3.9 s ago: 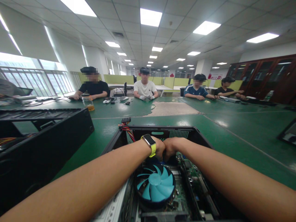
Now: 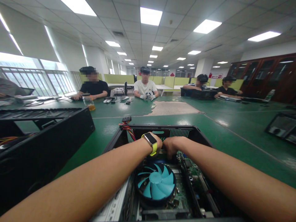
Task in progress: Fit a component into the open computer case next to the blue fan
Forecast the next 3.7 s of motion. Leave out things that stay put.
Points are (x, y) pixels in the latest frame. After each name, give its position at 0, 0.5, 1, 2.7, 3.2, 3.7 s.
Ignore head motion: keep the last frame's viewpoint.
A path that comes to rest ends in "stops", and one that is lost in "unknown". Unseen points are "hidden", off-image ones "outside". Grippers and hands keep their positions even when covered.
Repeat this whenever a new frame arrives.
open black computer case with blue fan: (162, 176) (162, 176) (162, 176) hidden (150, 120) (148, 102)

